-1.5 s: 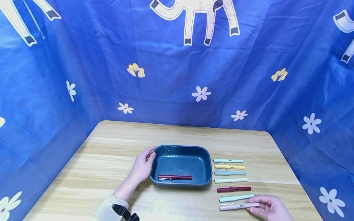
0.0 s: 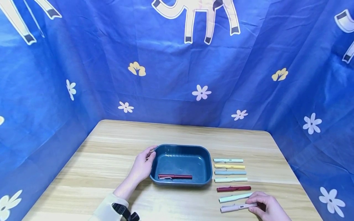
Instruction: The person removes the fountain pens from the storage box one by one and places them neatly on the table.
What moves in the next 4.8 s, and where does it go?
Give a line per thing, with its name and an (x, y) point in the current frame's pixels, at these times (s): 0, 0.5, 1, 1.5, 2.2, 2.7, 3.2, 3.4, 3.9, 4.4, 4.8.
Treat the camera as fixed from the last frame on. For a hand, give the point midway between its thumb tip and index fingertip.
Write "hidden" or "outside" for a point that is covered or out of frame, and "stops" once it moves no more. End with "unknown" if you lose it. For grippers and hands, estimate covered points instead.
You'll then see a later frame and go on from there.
right hand: (239, 207) (240, 205) (238, 189) (221, 175) (196, 165) (183, 165) (174, 171) (173, 174) (172, 177) (172, 175) (170, 171)

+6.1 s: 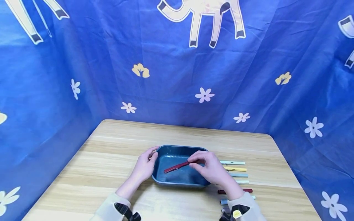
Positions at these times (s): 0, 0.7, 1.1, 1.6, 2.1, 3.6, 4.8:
burgundy fountain pen with silver clip: (180, 166) (193, 167) (203, 171) (217, 175) (233, 182) (243, 212) hidden
right hand: (179, 165) (195, 166) (206, 170) (222, 175) (239, 184) (248, 214) unknown

